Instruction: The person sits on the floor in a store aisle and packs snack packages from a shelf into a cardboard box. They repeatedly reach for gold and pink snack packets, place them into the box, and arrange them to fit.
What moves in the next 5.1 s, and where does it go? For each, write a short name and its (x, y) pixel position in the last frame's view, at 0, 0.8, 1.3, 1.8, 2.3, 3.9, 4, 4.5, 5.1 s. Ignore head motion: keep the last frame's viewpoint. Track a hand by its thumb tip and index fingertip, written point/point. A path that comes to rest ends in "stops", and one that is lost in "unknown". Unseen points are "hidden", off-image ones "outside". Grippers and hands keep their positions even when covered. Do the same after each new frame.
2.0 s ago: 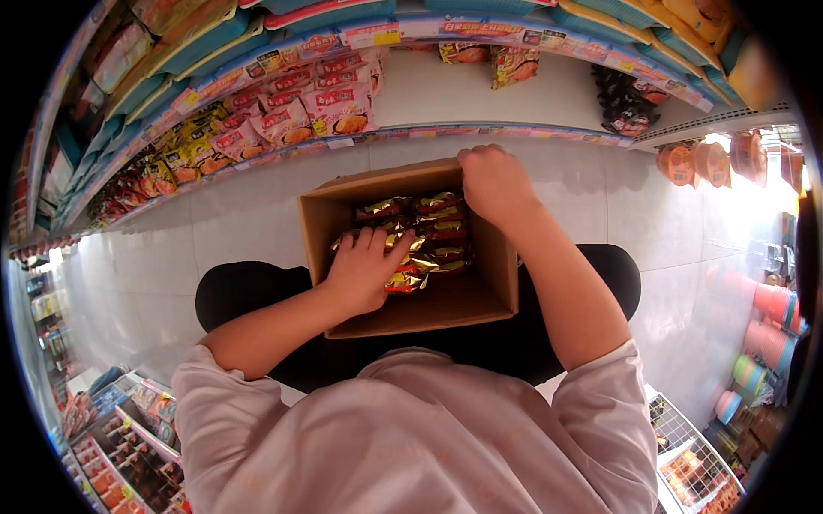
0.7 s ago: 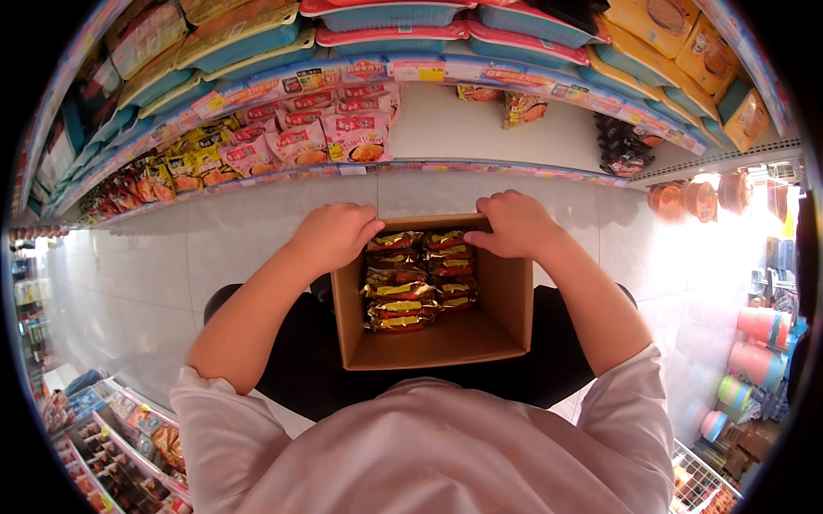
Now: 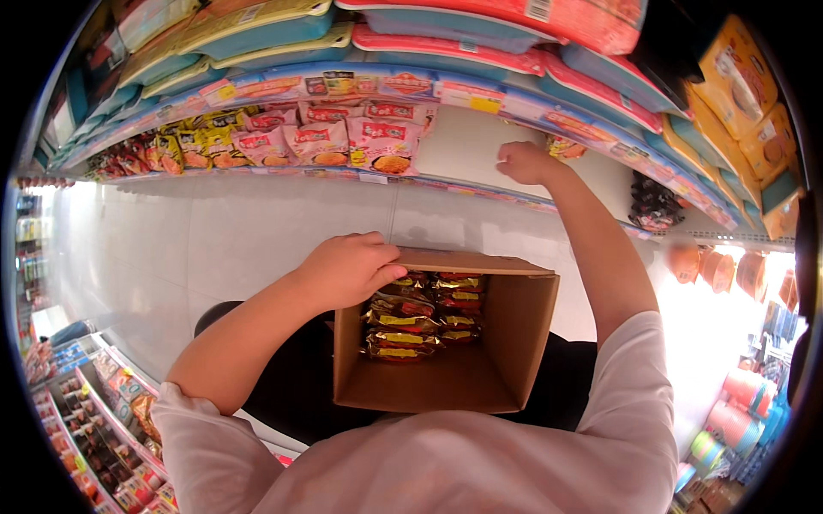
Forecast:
cardboard box: (441, 332) (424, 333) (431, 332) (443, 334) (444, 328) stops
bunch of three pink snack packets: (387, 139) (376, 142) (401, 139) (436, 206) (425, 337) (476, 336) (467, 333) (464, 339) (468, 324)
left hand: (398, 272)/(390, 262) (423, 275)/(402, 268) (426, 268)/(405, 259) (414, 261)/(399, 246) (405, 257)/(399, 241) (402, 252)/(402, 234) (401, 252)/(399, 233) (400, 254)/(400, 236) (404, 257)/(403, 237)
right hand: (500, 168)/(504, 160) (387, 157)/(379, 112) (421, 154)/(403, 115) (489, 235)/(474, 180) (458, 360)/(448, 323) (472, 351)/(462, 332) (461, 350)/(451, 332) (460, 354)/(443, 290) (472, 337)/(455, 281)

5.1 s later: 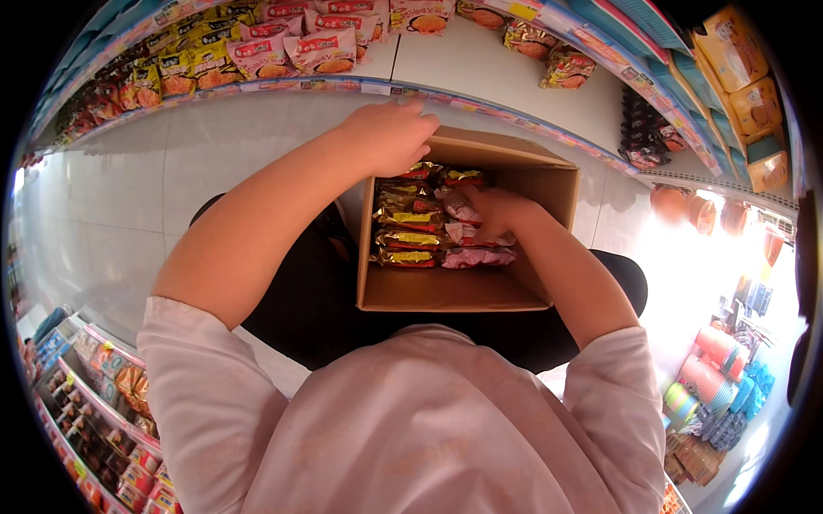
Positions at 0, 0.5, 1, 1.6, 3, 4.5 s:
cardboard box: (465, 225) (463, 225) (465, 225) (468, 212) (458, 217) (446, 214)
pair of pink snack packets: (324, 46) (324, 46) (324, 46) (332, 43) (358, 91) (422, 183)
left hand: (421, 152)/(418, 134) (415, 151)/(416, 133) (427, 153)/(415, 138) (329, 64)/(335, 40) (331, 146)/(346, 98) (433, 168)/(445, 148)
right hand: (477, 247)/(456, 192) (471, 252)/(454, 205) (465, 257)/(453, 215) (505, 208)/(497, 181) (499, 178)/(496, 140) (442, 194)/(452, 193)

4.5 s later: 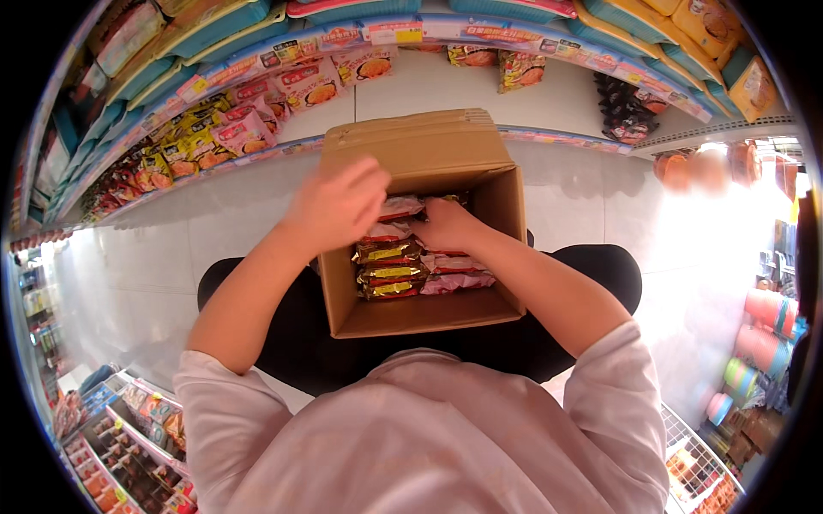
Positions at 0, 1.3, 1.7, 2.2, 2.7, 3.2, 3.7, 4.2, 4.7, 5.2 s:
cardboard box: (423, 242) (432, 261) (429, 254) (429, 256) (431, 254) (428, 251) (427, 251) (427, 241) stops
pair of gold snack packets: (521, 71) (521, 75) (524, 84) (520, 83) (536, 127) (447, 222) (436, 215) (441, 219) (434, 223) (433, 210)
left hand: (378, 206)/(386, 185) (375, 202)/(369, 197) (375, 213)/(370, 202) (375, 205)/(369, 196) (380, 195)/(374, 188) (383, 188)/(376, 183) (385, 189)/(377, 183) (401, 246)/(402, 233) (365, 259)/(373, 236) (363, 266)/(379, 225)
right hand: (413, 225)/(427, 221) (540, 87)/(540, 66) (537, 59)/(536, 40) (543, 86)/(545, 65) (562, 148)/(577, 109) (486, 230)/(471, 191) (462, 215)/(452, 200) (476, 226)/(458, 199) (463, 227)/(449, 199) (458, 213)/(451, 193)

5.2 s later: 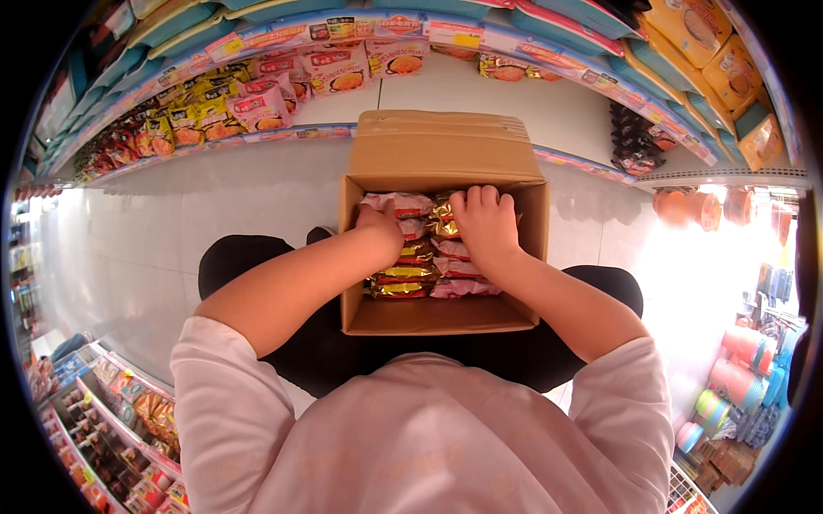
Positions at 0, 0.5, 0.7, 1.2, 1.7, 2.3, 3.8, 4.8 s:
cardboard box: (444, 244) (444, 244) (444, 244) (440, 260) (440, 259) (442, 270) (436, 269) (445, 269)
left hand: (369, 264)/(388, 224) (413, 244)/(422, 229) (435, 190)/(443, 165) (400, 194)/(397, 182) (402, 195)/(395, 179) (393, 210)/(399, 200) (391, 114)/(388, 108) (373, 210)/(383, 200)
right hand: (473, 221)/(468, 201) (461, 230)/(457, 215) (456, 228)/(452, 213) (486, 220)/(486, 209) (517, 165)/(519, 157) (496, 172)/(498, 167) (464, 192)/(498, 192) (499, 92)/(495, 75)

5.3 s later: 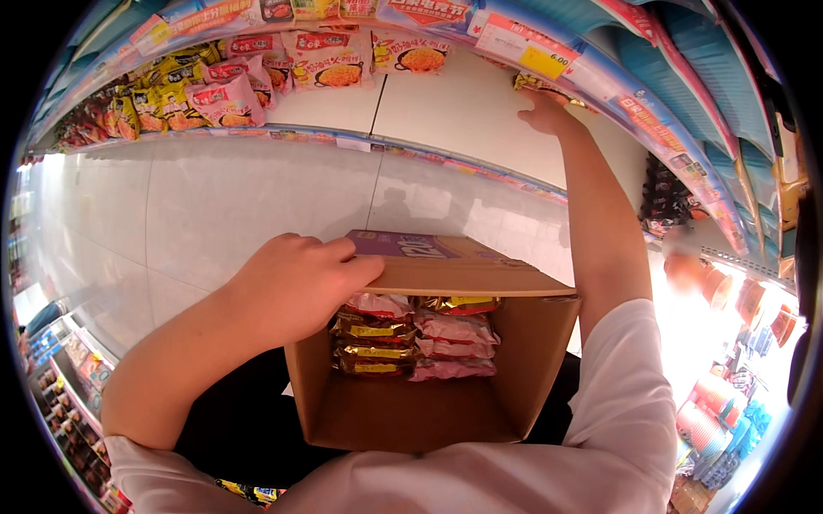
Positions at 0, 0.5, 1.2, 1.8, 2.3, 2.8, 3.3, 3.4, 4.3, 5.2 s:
cardboard box: (426, 350) (420, 354) (403, 354) (421, 352) (424, 350) (421, 343) (428, 339) (428, 339) (428, 339) (428, 353)
pink noodle snack packets: hidden hidden hidden (499, 110) (549, 150) (487, 354) (369, 389) (367, 388) (378, 336) (378, 336)
single gold snack packet: hidden hidden hidden hidden (534, 128) (534, 128) (534, 128) (534, 128) (534, 128) (518, 142)
left hand: (341, 290)/(365, 269) (352, 288)/(372, 273) (362, 298)/(378, 276) (365, 282)/(371, 267) (359, 272)/(371, 253) (361, 260)/(371, 243) (335, 294)/(358, 253) (351, 361)/(384, 320) (375, 315)/(411, 265) (353, 286)/(367, 261)
right hand: (520, 114)/(520, 89) (495, 61)/(499, 34) outside (513, 115)/(521, 105) (571, 167)/(570, 162) (515, 394)/(530, 356) (404, 424)/(381, 393) (403, 417)/(380, 392) (542, 167)/(542, 137) (517, 173)/(533, 125)

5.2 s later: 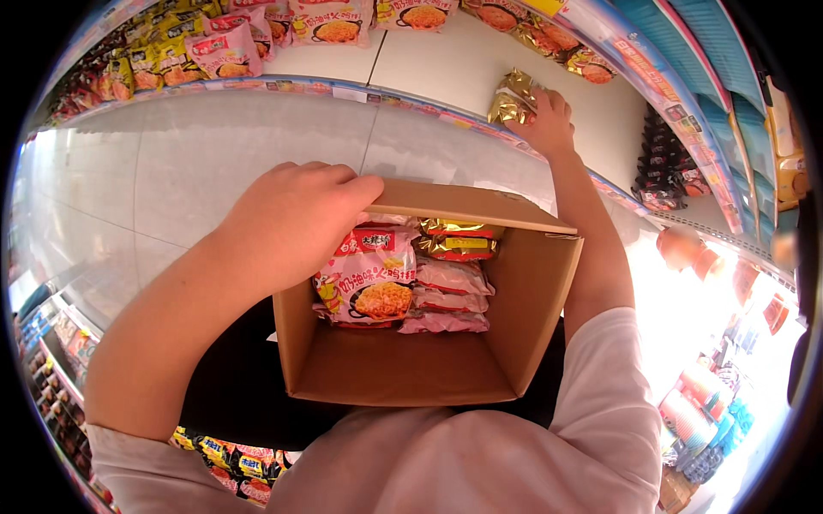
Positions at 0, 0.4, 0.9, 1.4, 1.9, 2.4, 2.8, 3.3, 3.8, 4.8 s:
cardboard box: (420, 298) (422, 298) (420, 298) (421, 294) (424, 292) (424, 298) (425, 290) (412, 294) (406, 295) (400, 289)
single gold snack packet: (514, 99) (513, 99) (541, 80) (545, 54) (550, 55) (541, 57) (541, 57) hidden hidden hidden
left hand: (344, 218)/(360, 192) (342, 222)/(364, 193) (342, 222)/(366, 192) (340, 222)/(361, 198) (344, 220)/(368, 194) (346, 221)/(368, 200) (387, 211)/(373, 190) (330, 47)/(344, 21) (315, 35)/(316, 9) (320, 39)/outside
right hand: (512, 134)/(529, 88) (522, 142)/(529, 84) (544, 98)/(545, 78) (558, 57)/(570, 40) (563, 60)/(573, 51) (535, 82)/(539, 62) (530, 182)/(520, 160) (510, 222)/(513, 220) (505, 230)/(513, 221) (498, 225)/(508, 215)

